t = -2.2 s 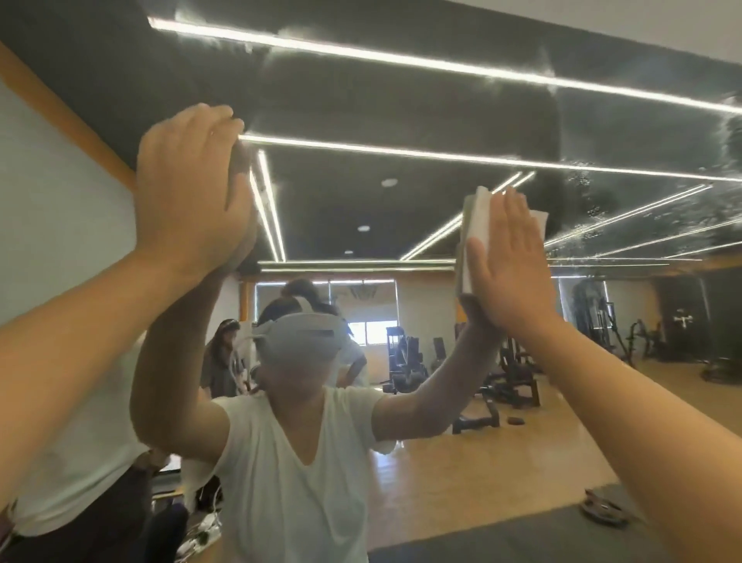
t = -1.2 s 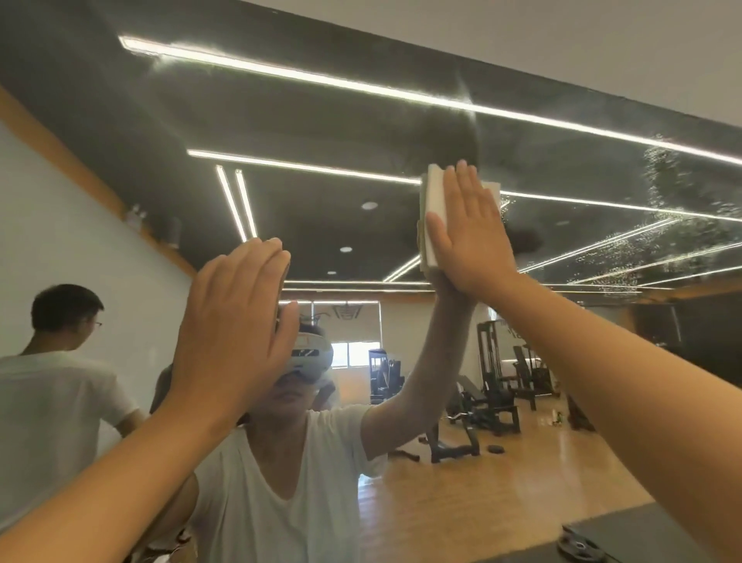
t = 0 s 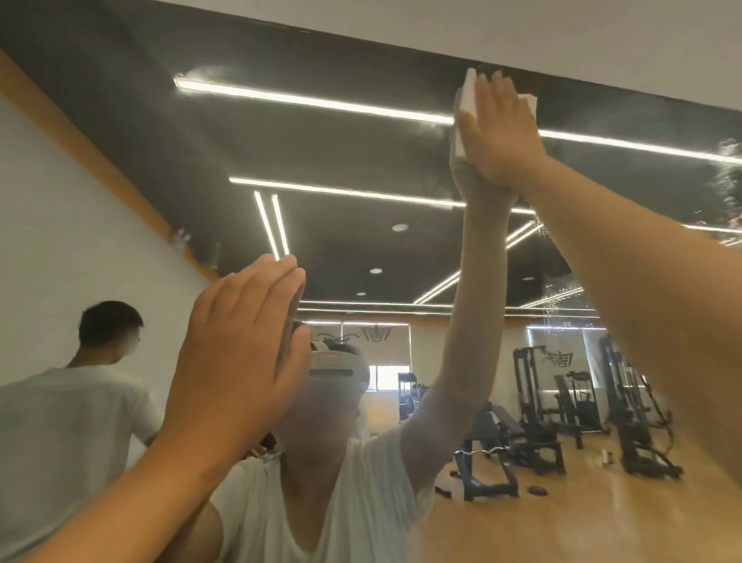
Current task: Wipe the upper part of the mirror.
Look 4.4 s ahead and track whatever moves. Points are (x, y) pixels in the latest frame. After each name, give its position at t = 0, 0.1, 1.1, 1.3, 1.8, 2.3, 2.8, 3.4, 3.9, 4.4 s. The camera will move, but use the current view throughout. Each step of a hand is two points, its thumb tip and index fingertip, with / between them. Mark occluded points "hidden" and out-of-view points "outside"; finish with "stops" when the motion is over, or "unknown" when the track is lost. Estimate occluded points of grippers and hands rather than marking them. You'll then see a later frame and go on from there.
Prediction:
white folded paper towel: (496, 118) (493, 137) (498, 249) (513, 294) (549, 504) outside (465, 343) (479, 562) outside (433, 335)
left hand: (306, 322)/(296, 271) (305, 322)/(295, 271) (302, 322)/(296, 270) (301, 322)/(295, 270) (299, 380)/(293, 316) (302, 560)/(299, 461) (297, 551)/(297, 461) stops
right hand: (466, 111)/(488, 77) (463, 132)/(484, 94) (472, 239)/(496, 196) (478, 285)/(507, 240) (503, 489)/(539, 422) outside/(536, 535) (421, 338)/(443, 276) (426, 558)/(448, 468) outside/(417, 530) (390, 353)/(393, 290)

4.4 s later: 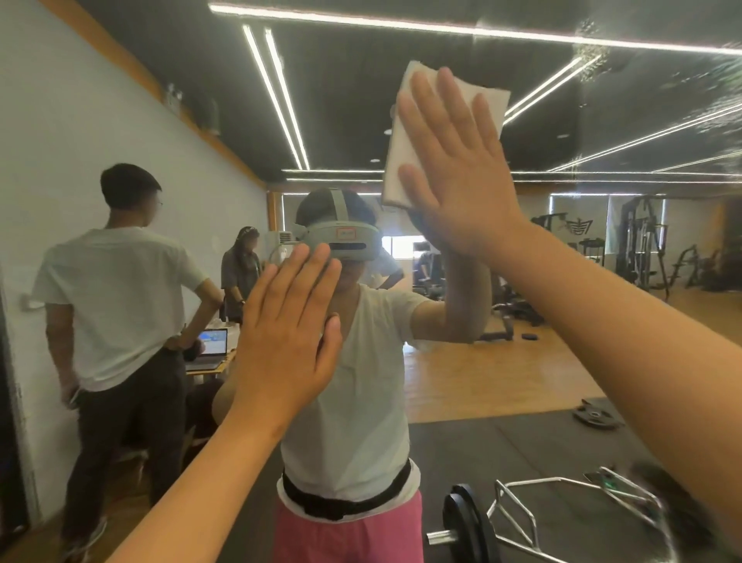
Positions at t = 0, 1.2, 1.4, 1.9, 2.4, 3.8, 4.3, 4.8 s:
white folded paper towel: (446, 142) (386, 314) (371, 213) (351, 177) (324, 392) (207, 398) (208, 199) (152, 258)
left hand: (330, 308)/(326, 249) (289, 383)/(283, 325) (279, 377)/(279, 320) (187, 325)/(172, 261) (186, 326)/(172, 264) (82, 392)/(60, 327) stops
right hand: (405, 158)/(408, 96) (346, 336)/(345, 273) (328, 238)/(332, 172) (303, 197)/(319, 131) (287, 417)/(277, 356) (173, 435)/(148, 375) (157, 231)/(165, 156) (96, 297)/(97, 224)

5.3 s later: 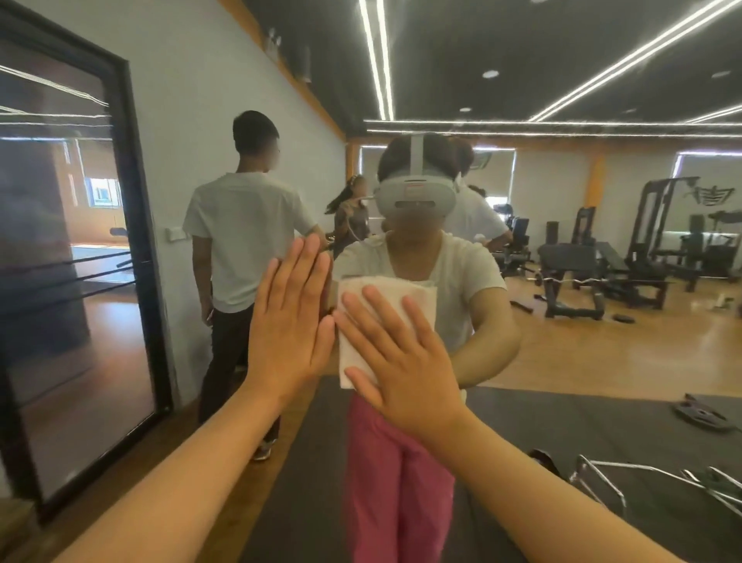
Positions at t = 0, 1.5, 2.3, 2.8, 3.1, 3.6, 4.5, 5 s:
white folded paper towel: (387, 332) (397, 432) (405, 317) (535, 329) (686, 334) outside outside outside
left hand: (330, 301)/(318, 245) (332, 302)/(318, 240) (334, 298)/(319, 240) (374, 326)/(361, 264) (415, 344)/(406, 286) (413, 347)/(403, 288) (413, 361)/(387, 307) (436, 421)/(412, 372)
right hand: (352, 360)/(344, 303) (368, 449)/(367, 395) (366, 315)/(386, 270) (495, 327)/(515, 280) (639, 329)/(668, 280) outside outside (720, 378)/outside

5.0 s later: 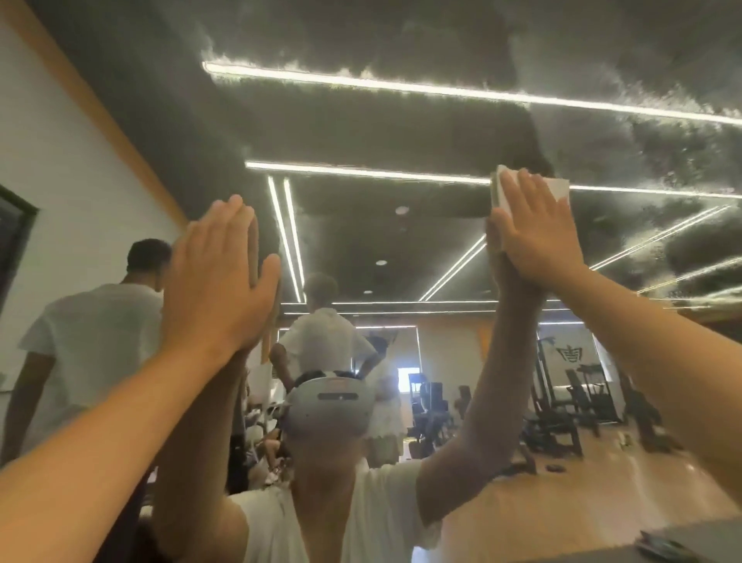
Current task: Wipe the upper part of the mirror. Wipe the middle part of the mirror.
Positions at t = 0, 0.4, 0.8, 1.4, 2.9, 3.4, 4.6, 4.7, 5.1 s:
white folded paper towel: (534, 211) (557, 327) (577, 437) (517, 253) (455, 271) (438, 265) (385, 233) (384, 217) (377, 276)
left hand: (269, 254)/(244, 209) (256, 253)/(245, 214) (216, 376)/(191, 314) stops
right hand: (499, 207)/(506, 173) (513, 321)/(518, 277) (524, 428)/(531, 371) (478, 241)/(484, 206) (414, 273)/(412, 230) (389, 269)/(399, 222) (349, 240)/(337, 197) (350, 224)/(340, 181) (335, 281)/(330, 233)

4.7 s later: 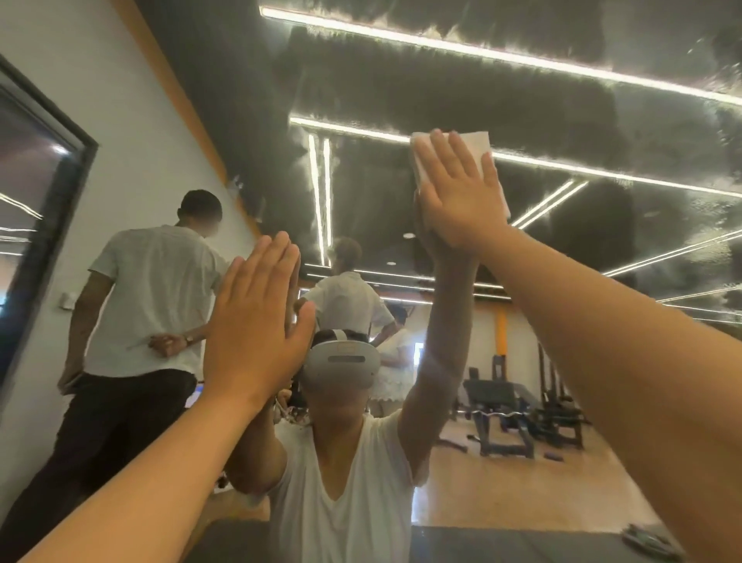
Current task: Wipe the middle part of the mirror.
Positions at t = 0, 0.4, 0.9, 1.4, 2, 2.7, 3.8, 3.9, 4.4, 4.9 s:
white folded paper towel: (459, 178) (450, 229) (423, 384) (408, 211) (378, 217) (352, 350) (288, 300) (287, 338) (332, 390) (577, 384)
left hand: (309, 298)/(290, 244) (311, 296)/(289, 243) (308, 296)/(289, 244) (309, 297)/(291, 242) (213, 317)/(201, 256) (213, 316)/(200, 257) (209, 313)/(202, 257) (210, 311)/(201, 256) (280, 419)/(266, 357) (298, 429)/(273, 358)
right hand: (428, 181)/(422, 138) (413, 230)/(411, 187) (376, 402)/(377, 343) (373, 216)/(367, 172) (339, 220)/(339, 173) (319, 388)/(299, 338) (250, 321)/(255, 268) (241, 356)/(251, 299) (282, 417)/(295, 352) (539, 386)/(554, 335)

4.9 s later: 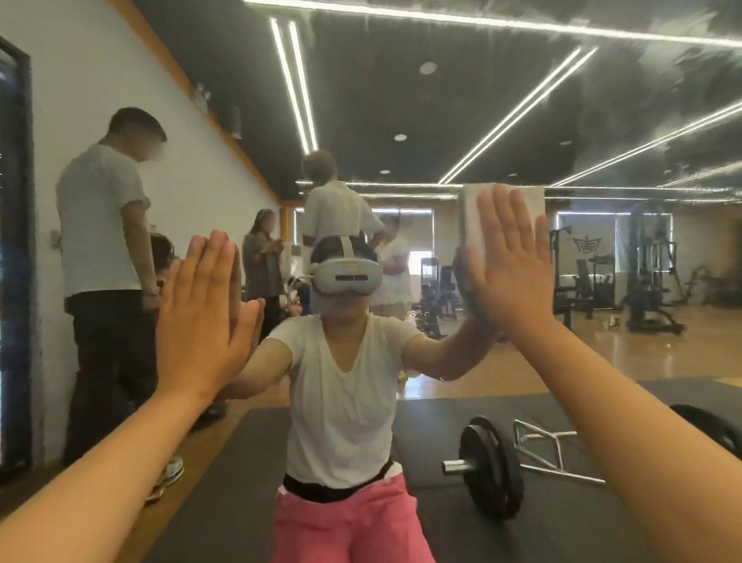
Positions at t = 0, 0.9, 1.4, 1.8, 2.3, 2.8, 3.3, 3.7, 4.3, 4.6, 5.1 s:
white folded paper towel: (506, 237) (534, 365) (526, 362) (511, 205) (493, 302) (473, 387) (467, 213) (436, 266) (401, 408) (397, 266) (369, 303)
left hand: (255, 293)/(223, 237) (259, 293)/(221, 237) (259, 293)/(221, 237) (259, 295)/(222, 237) (259, 295)/(220, 236) (259, 296)/(220, 236) (261, 298)/(222, 237) (258, 297)/(220, 239) (256, 295)/(218, 236) (257, 294)/(220, 238) (220, 320)/(186, 265)
right hand: (471, 242)/(489, 196) (501, 372)/(525, 327) (491, 365)/(508, 320) (473, 212)/(492, 161) (453, 312)/(475, 262) (437, 407)/(447, 354) (427, 228)/(436, 176) (392, 287)/(398, 234) (373, 443)/(346, 401) (365, 294)/(349, 248) (331, 323)/(329, 273)

